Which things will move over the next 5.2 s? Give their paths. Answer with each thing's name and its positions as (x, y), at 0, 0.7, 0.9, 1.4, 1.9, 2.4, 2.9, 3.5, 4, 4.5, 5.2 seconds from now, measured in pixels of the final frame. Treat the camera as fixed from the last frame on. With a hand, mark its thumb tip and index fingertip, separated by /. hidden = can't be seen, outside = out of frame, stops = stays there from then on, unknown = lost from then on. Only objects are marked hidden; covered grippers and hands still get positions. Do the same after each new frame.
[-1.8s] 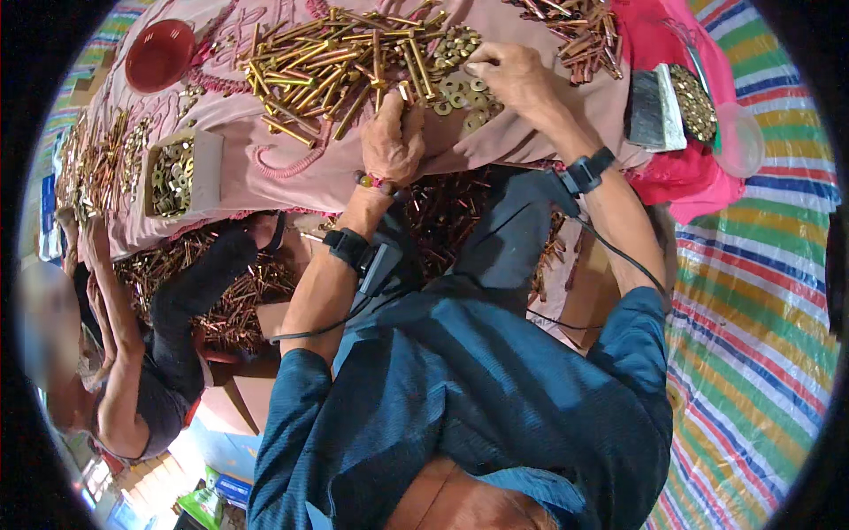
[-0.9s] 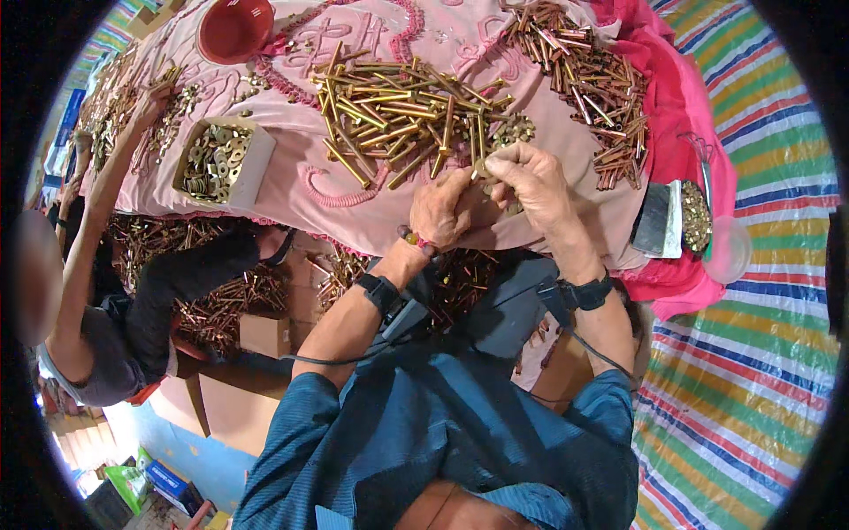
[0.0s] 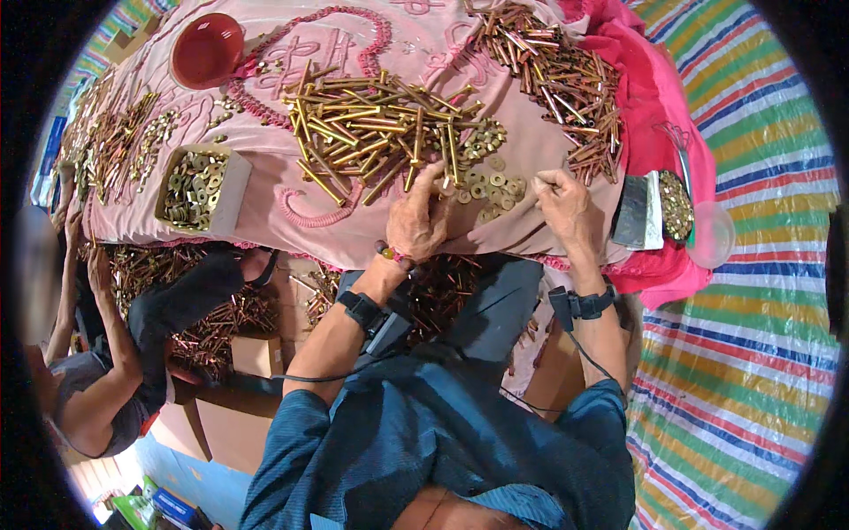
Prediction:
brass-coloured bolt: (439, 188) (431, 185) (436, 183) (438, 184) (439, 179) (447, 182) (447, 180) hidden hidden hidden (426, 166)
copper-coloured metal sleeve: hidden hidden hidden hidden (571, 198) (541, 156) (496, 138) (468, 259) (420, 309) (398, 321) (472, 271)
left hand: (453, 198)/(447, 166) (441, 191)/(440, 178) (443, 192)/(444, 179) (445, 193)/(444, 183) (444, 195)/(445, 177) (453, 195)/(451, 184) (449, 193)/(452, 179) (425, 175)/(424, 161) (357, 203)/(371, 190) (402, 166)/(408, 144) (439, 183)/(437, 179)
right hand: (540, 181)/(541, 181) (572, 174)/(573, 163) (582, 169)/(580, 155) (566, 178)/(569, 172) (577, 207)/(582, 200) (524, 179)/(558, 138) (481, 159)/(514, 110) (459, 280)/(479, 240) (411, 331)/(430, 289) (394, 337)/(403, 298) (471, 276)/(487, 238)

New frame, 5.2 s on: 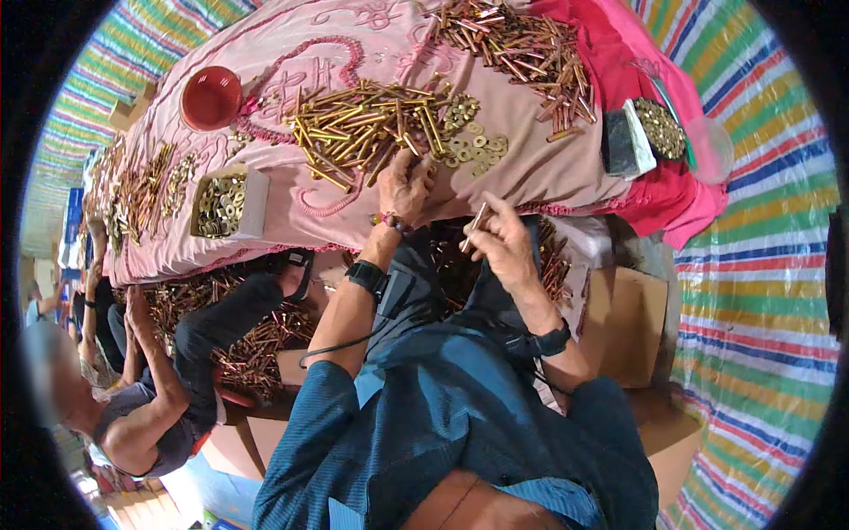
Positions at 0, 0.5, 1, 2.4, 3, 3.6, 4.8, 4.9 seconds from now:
brass-coloured bolt: (413, 150) (420, 156) (420, 163) (415, 157) (429, 157) (434, 156) (416, 168) (418, 167)
copper-coloured metal sleeve: (474, 228) (503, 149) (500, 117) (490, 127) (468, 128) (438, 130) (430, 146) (432, 147)
left hand: (427, 161)/(426, 159) (430, 168)/(427, 165) (433, 169)/(431, 164) (424, 161)/(425, 161) (436, 165)/(434, 159) (442, 169)/(440, 155) (404, 153)/(426, 152) (405, 153)/(425, 153)
right hand: (472, 232)/(481, 197) (495, 150)/(499, 145) (490, 118)/(495, 117) (480, 133)/(483, 130) (501, 106)/(500, 120) (458, 82)/(428, 96) (429, 132)/(430, 92) (430, 133)/(432, 94)

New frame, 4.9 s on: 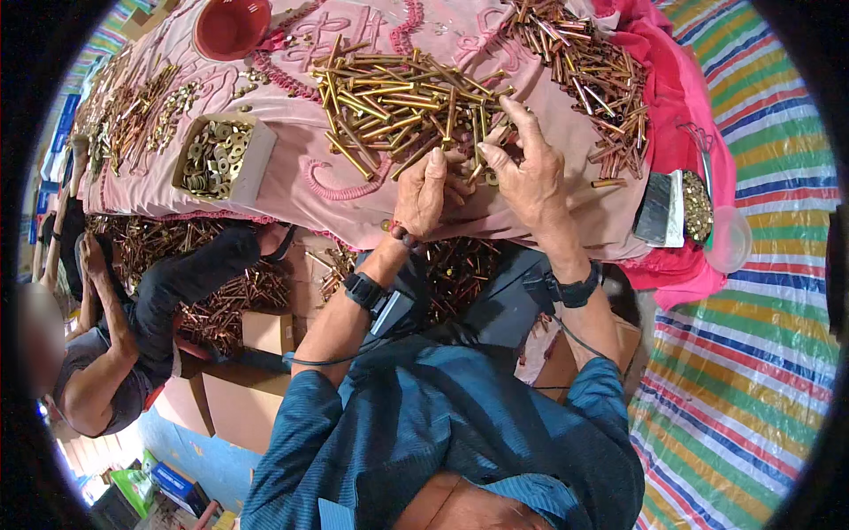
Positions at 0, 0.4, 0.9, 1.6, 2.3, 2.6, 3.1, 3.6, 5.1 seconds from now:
brass-coloured bolt: (454, 172) (457, 170) (467, 169) (470, 167) (472, 169) (471, 170) (470, 179) (471, 180) (463, 190)
small brass nut: hidden hidden (534, 123) (486, 152) (476, 153) (475, 155) (471, 167) (470, 168) (468, 174)
left hand: (446, 154)/(464, 157) (469, 175)/(466, 159) (472, 177)/(473, 172) (474, 179)/(474, 173) (478, 183)/(478, 168) (479, 184)/(477, 172) (480, 185)/(480, 174) (479, 186)/(479, 176) (470, 189)/(473, 179)
right hand: (484, 145)/(502, 102) (469, 182)/(468, 138) (538, 124)/(541, 124) (497, 159)/(487, 149) (485, 159)/(482, 139) (485, 160)/(481, 143) (476, 166)/(478, 150) (476, 168)/(475, 155) (471, 176)/(480, 163)

